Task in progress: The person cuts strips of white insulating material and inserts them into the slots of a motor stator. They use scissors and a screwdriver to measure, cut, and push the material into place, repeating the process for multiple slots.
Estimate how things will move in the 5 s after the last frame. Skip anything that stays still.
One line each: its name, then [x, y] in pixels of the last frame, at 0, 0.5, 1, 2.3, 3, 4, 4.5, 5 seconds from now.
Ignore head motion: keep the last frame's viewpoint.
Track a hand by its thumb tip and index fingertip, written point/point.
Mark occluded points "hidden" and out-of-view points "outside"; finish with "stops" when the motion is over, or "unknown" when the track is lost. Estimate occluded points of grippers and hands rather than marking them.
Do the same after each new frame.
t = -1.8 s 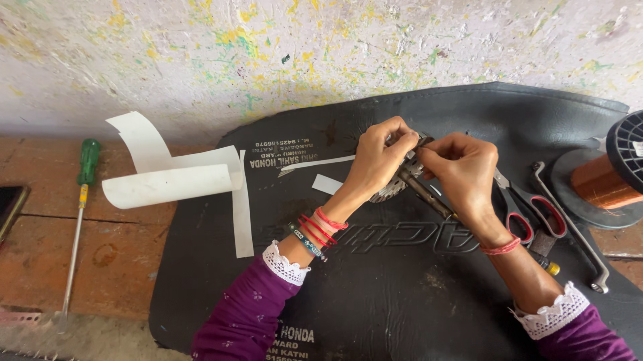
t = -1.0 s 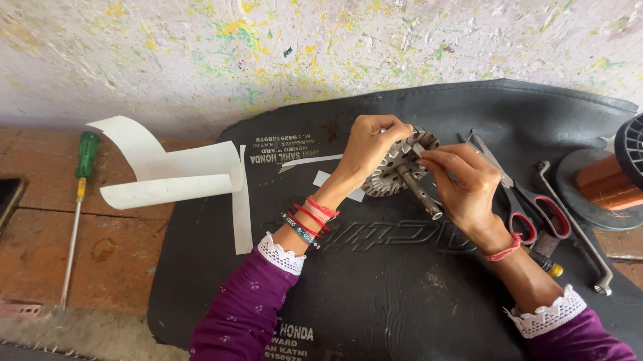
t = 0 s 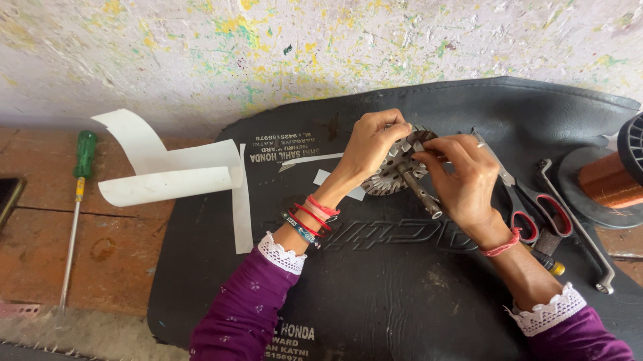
left hand: [407, 125]/[398, 141] [419, 146]/[415, 126] [419, 152]/[411, 139] [412, 158]/[416, 121] [414, 158]/[423, 132] [416, 158]/[426, 135] [420, 164]/[430, 134] [412, 139]/[420, 136]
right hand: [417, 153]/[428, 140] [426, 163]/[433, 123] [429, 163]/[433, 125] [429, 165]/[433, 125] [424, 154]/[423, 163] [432, 153]/[433, 154] [434, 150]/[429, 161] [428, 153]/[429, 155]

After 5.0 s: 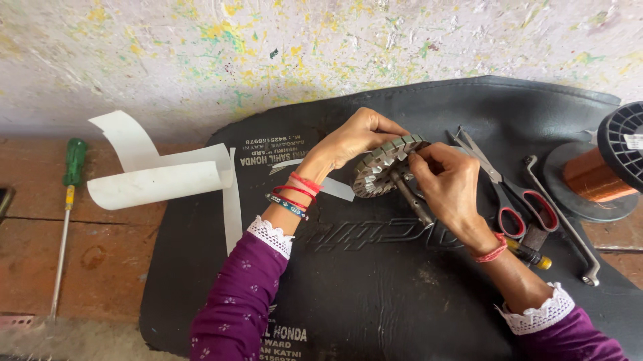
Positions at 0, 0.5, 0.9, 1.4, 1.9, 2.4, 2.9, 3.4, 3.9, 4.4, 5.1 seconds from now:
slotted metal motor stator with shaft: [389, 166] [391, 164] [388, 164] [391, 167] [386, 171] [389, 169] [390, 168] [392, 166] [372, 150] [346, 145] [346, 145]
small white insulation piece: hidden hidden hidden hidden hidden hidden hidden hidden [431, 138] [417, 141] [429, 138]
left hand: [399, 141]/[407, 138] [399, 142]/[407, 137] [400, 142]/[406, 139] [409, 142]/[412, 138] [412, 142]/[411, 138] [405, 136]/[407, 140] [401, 146]/[407, 143] [405, 133]/[410, 138] [364, 114]/[362, 116] [364, 93]/[353, 96] [425, 136]/[422, 134]
right hand: [414, 155]/[416, 157] [415, 152]/[415, 155] [415, 153]/[415, 156] [416, 157]/[419, 159] [416, 158]/[418, 158] [420, 157]/[419, 160] [419, 157]/[419, 159] [420, 157]/[423, 163] [430, 146]/[430, 150] [413, 154]/[426, 147] [441, 150]/[439, 140]

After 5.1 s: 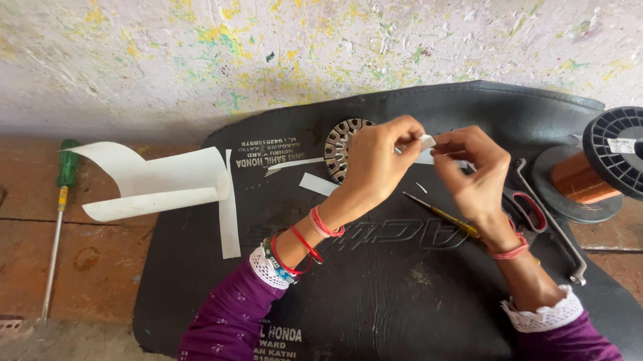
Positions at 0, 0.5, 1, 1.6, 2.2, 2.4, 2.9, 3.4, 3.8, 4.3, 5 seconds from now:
small white insulation piece: [426, 142] [427, 159] [428, 165] [431, 148] [427, 157] [429, 156] [421, 131] [423, 144] [424, 146] [423, 148] [418, 144]
scissors with black and red handles: [523, 206] [523, 206] [523, 206] [523, 206] [493, 189] [489, 190] [445, 178] [431, 184] [432, 184] [432, 189] [474, 176]
left hand: [422, 141]/[419, 138] [423, 152]/[414, 136] [431, 156]/[418, 146] [427, 152]/[427, 141] [425, 156]/[430, 154] [428, 153]/[432, 155] [414, 127]/[419, 129] [421, 142]/[421, 147] [422, 144]/[422, 148] [423, 144]/[422, 151] [422, 151]/[429, 143]
right hand: [438, 154]/[436, 145] [442, 155]/[433, 153] [440, 166]/[434, 167] [439, 146]/[441, 146] [499, 217]/[523, 198] [500, 221]/[518, 215] [464, 223]/[435, 213] [442, 225]/[416, 218] [444, 226]/[419, 227] [432, 228]/[426, 238] [450, 211]/[444, 214]

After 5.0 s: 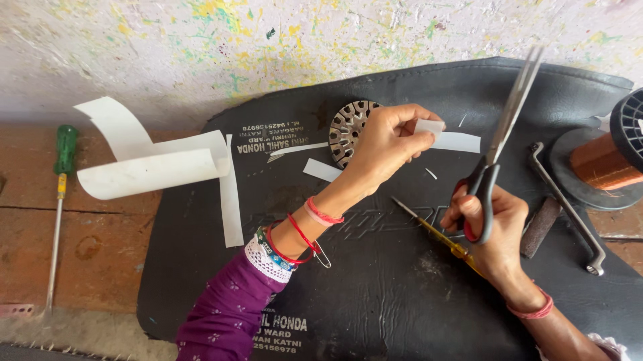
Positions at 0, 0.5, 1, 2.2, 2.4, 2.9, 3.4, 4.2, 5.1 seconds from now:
small white insulation piece: [429, 129] [433, 126] [415, 117] [434, 138] [435, 139] [436, 138] [437, 141] [437, 139] [444, 186]
scissors with black and red handles: [489, 163] [482, 164] [445, 170] [443, 178] [443, 178] [445, 179] [445, 181] [483, 156] [480, 158]
left hand: [434, 137]/[441, 128] [428, 125]/[436, 107] [411, 116]/[413, 101] [435, 139]/[436, 131] [437, 141]/[436, 133] [438, 140]/[437, 133] [439, 142]/[440, 134] [435, 133]/[441, 117] [438, 180]/[441, 176]
right hand: [463, 201]/[456, 204] [456, 203]/[452, 197] [441, 217]/[429, 204] [452, 229]/[422, 210] [454, 231]/[422, 213] [452, 231]/[427, 222] [444, 231]/[433, 232] [458, 189]/[467, 186] [483, 172]/[485, 165]

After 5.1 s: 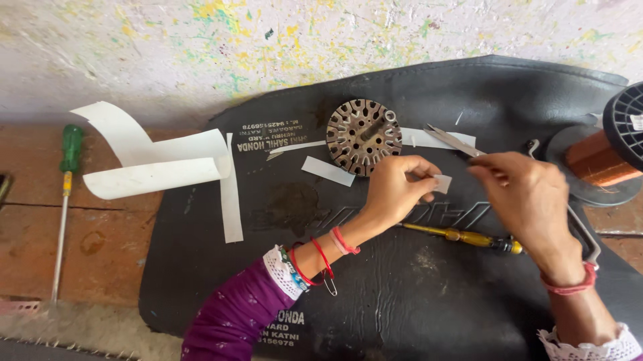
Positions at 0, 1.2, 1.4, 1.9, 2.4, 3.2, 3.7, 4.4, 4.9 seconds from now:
small white insulation piece: [441, 183] [412, 180] [412, 180] [414, 182] [418, 182] [418, 185] stops
scissors with black and red handles: [477, 156] [494, 165] stops
left hand: [436, 178]/[438, 174] [405, 186]/[404, 186] [406, 187]/[404, 186] [410, 189]/[406, 188] [407, 172]/[407, 167] [417, 184]/[412, 183] [413, 182]/[414, 179] [408, 179]/[406, 179] [405, 180]/[403, 181]
right hand: [480, 170]/[482, 163] [419, 187]/[421, 182] [418, 187]/[420, 182] [425, 178]/[424, 164] [423, 186]/[425, 176] [426, 187]/[425, 172] [426, 184]/[425, 175] [425, 186]/[422, 176] [417, 199]/[422, 181]

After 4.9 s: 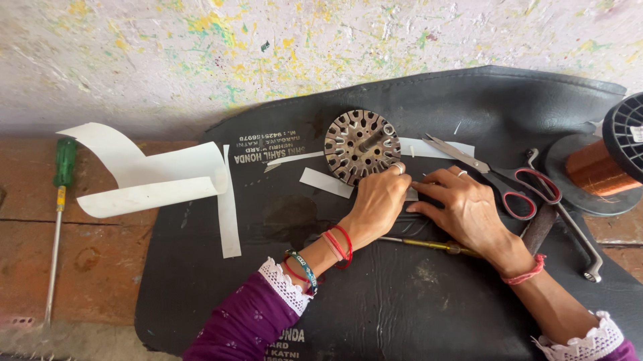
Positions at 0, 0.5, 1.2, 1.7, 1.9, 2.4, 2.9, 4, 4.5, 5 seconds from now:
scissors with black and red handles: [490, 171] [490, 171] [490, 171] [490, 171] [490, 171] [490, 171] [490, 171] [490, 171] [490, 171] [522, 183]
left hand: [402, 186]/[400, 187] [403, 187]/[400, 190] [403, 192]/[401, 192] [404, 192]/[402, 192] [403, 192]/[398, 195] [401, 202]/[396, 202] [397, 208]/[394, 206] [403, 189]/[403, 178] [407, 194]/[405, 185] [411, 197]/[404, 191]
right hand: [414, 205]/[418, 187] [417, 201]/[417, 187] [417, 200]/[422, 192] [418, 201]/[424, 194] [420, 200]/[425, 194] [419, 198]/[423, 195] [440, 207]/[411, 193] [415, 204]/[419, 187] [431, 176]/[446, 170] [454, 166]/[456, 152]

